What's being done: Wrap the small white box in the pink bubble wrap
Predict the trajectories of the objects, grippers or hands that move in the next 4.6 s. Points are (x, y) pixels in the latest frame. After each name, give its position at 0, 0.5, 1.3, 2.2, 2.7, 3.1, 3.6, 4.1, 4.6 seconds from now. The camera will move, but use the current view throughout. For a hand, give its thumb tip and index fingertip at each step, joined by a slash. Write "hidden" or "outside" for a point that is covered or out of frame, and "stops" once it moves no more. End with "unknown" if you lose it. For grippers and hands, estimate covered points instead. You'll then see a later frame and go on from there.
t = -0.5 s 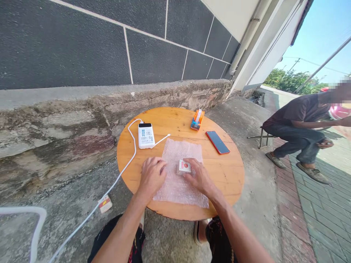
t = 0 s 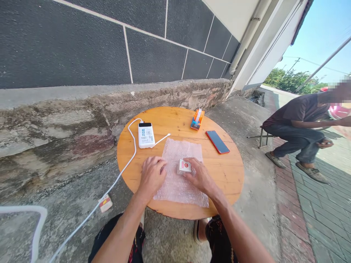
small white box with red logo: (185, 167) (185, 167) (185, 167) (185, 167) (185, 167) (189, 179) stops
pink bubble wrap sheet: (182, 172) (182, 172) (184, 169) (189, 174) (190, 181) (188, 180) (189, 172) (188, 172) (189, 168)
left hand: (162, 169)/(168, 165) (162, 168)/(167, 165) (176, 199)/(186, 188) (183, 187)/(184, 191) (175, 201)/(182, 204) (174, 209)/(182, 209) (183, 176)/(185, 179) (184, 174)/(185, 177) (183, 172)/(184, 174)
right hand: (187, 174)/(183, 161) (194, 186)/(191, 173) (196, 199)/(189, 198) (210, 193)/(207, 195) (205, 177)/(199, 173) (190, 186)/(183, 171) (212, 186)/(206, 170) (208, 180)/(207, 170) (196, 186)/(189, 181)

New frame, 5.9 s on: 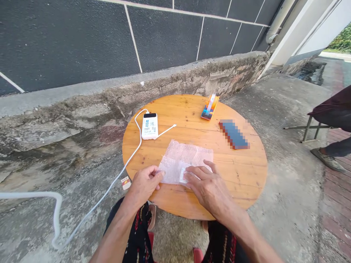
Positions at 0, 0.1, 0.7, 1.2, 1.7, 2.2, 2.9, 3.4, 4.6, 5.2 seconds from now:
pink bubble wrap sheet: (185, 164) (185, 164) (187, 164) (192, 164) (190, 164) (188, 164) (190, 163) (195, 164) (197, 169) (196, 169)
left hand: (165, 172)/(162, 178) (167, 171)/(163, 177) (172, 171)/(170, 176) (184, 174)/(184, 171) (178, 179)/(180, 176) (171, 170)/(167, 179) (177, 168)/(176, 174) (180, 179)/(185, 175) (182, 183)/(192, 186) (182, 183)/(188, 188)
right hand: (189, 180)/(185, 178) (188, 180)/(185, 179) (188, 180)/(184, 178) (187, 180)/(184, 178) (188, 180)/(185, 179) (187, 180)/(185, 179) (185, 180)/(182, 176) (190, 181)/(185, 162) (226, 194)/(225, 188) (207, 181)/(209, 189)

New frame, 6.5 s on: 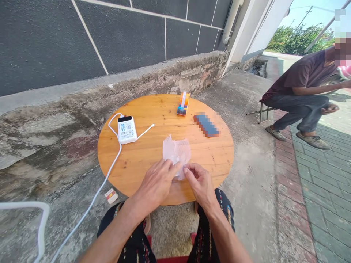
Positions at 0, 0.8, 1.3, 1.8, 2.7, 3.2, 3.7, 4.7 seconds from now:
pink bubble wrap sheet: (177, 159) (171, 158) stops
left hand: (170, 173)/(182, 167) (168, 174)/(173, 177) (166, 176)/(174, 175) (169, 172)/(172, 172) (170, 171)/(173, 175) (171, 173)/(174, 176) (171, 172)/(177, 164) (171, 172)/(178, 168)
right hand: (185, 169)/(182, 168) (179, 178)/(175, 163) (175, 175)/(170, 163) (183, 171)/(174, 161) (177, 153)/(174, 157) (173, 151)/(171, 157) (172, 153)/(170, 159) (171, 147)/(166, 145)

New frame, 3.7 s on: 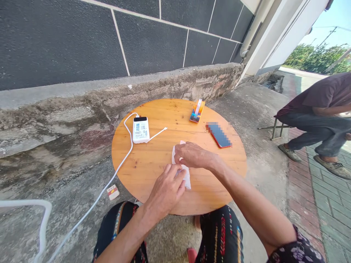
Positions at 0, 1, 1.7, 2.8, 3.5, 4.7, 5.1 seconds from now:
small white box with red logo: (182, 180) (182, 179) (183, 180) (184, 184) (183, 190) stops
pink bubble wrap sheet: (181, 167) (181, 167) (182, 166) (183, 172) (182, 175) stops
left hand: (181, 180)/(188, 172) (182, 179)/(189, 177) (181, 179)/(190, 176) (183, 175)/(189, 178) (185, 189)/(189, 187) stops
right hand: (184, 160)/(180, 166) (183, 154)/(178, 151) (195, 179)/(187, 168) (187, 185)/(183, 174) (186, 170)/(180, 170) (189, 172)/(182, 171) (194, 180)/(185, 171)

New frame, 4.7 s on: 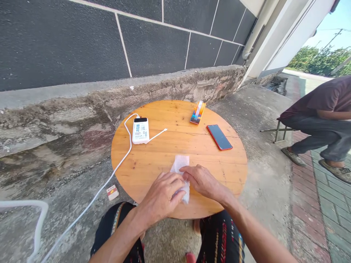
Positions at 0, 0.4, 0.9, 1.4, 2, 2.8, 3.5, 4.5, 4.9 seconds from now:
small white box with red logo: (182, 192) (181, 192) (182, 190) (181, 187) (181, 183) (182, 176) (181, 177) (180, 179) (180, 179)
pink bubble wrap sheet: (181, 179) (182, 179) (182, 178) (182, 176) (181, 175) (181, 171) (181, 177) (180, 179) (180, 179)
left hand: (183, 190)/(186, 190) (182, 189)/(186, 187) (184, 182)/(187, 183) (182, 172)/(178, 182) (179, 165)/(180, 175) (176, 166)/(179, 166) (176, 164)/(175, 174) (173, 181)/(178, 177) (173, 181)/(178, 177)
right hand: (187, 174)/(180, 172) (192, 183)/(183, 173) (183, 204)/(185, 177) (185, 186)/(184, 178) (180, 191)/(182, 176) (182, 171)/(183, 172) (182, 170)/(181, 172) (190, 165)/(185, 165) (182, 163)/(180, 160)

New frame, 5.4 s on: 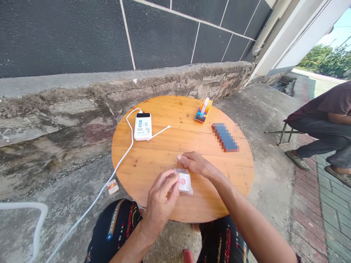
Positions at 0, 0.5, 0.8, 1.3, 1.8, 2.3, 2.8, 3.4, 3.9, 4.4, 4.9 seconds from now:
small white box with red logo: (183, 182) (184, 181) (183, 181) (183, 181) (182, 180) (183, 180) (184, 182) (184, 180) (186, 180) (189, 172) (188, 172)
pink bubble wrap sheet: (183, 182) (184, 181) (183, 181) (183, 181) (182, 181) (183, 181) (183, 183) (184, 180) (186, 181) (188, 173) (187, 173)
left hand: (176, 183)/(181, 179) (176, 183)/(182, 177) (179, 184)/(182, 177) (180, 185)/(182, 177) (181, 184)/(182, 176) (180, 183)/(181, 173) (172, 193)/(169, 174) (171, 184)/(180, 170) (172, 185)/(180, 169) (171, 175)/(178, 161) (177, 171)/(184, 171)
right hand: (178, 157)/(184, 167) (183, 163)/(183, 166) (182, 162)/(184, 168) (185, 161)/(183, 166) (185, 167)/(184, 173) (202, 193)/(193, 188) (199, 200)/(200, 182) (189, 190)/(190, 176) (194, 190)/(193, 179) (204, 182)/(202, 171) (197, 180)/(193, 169)

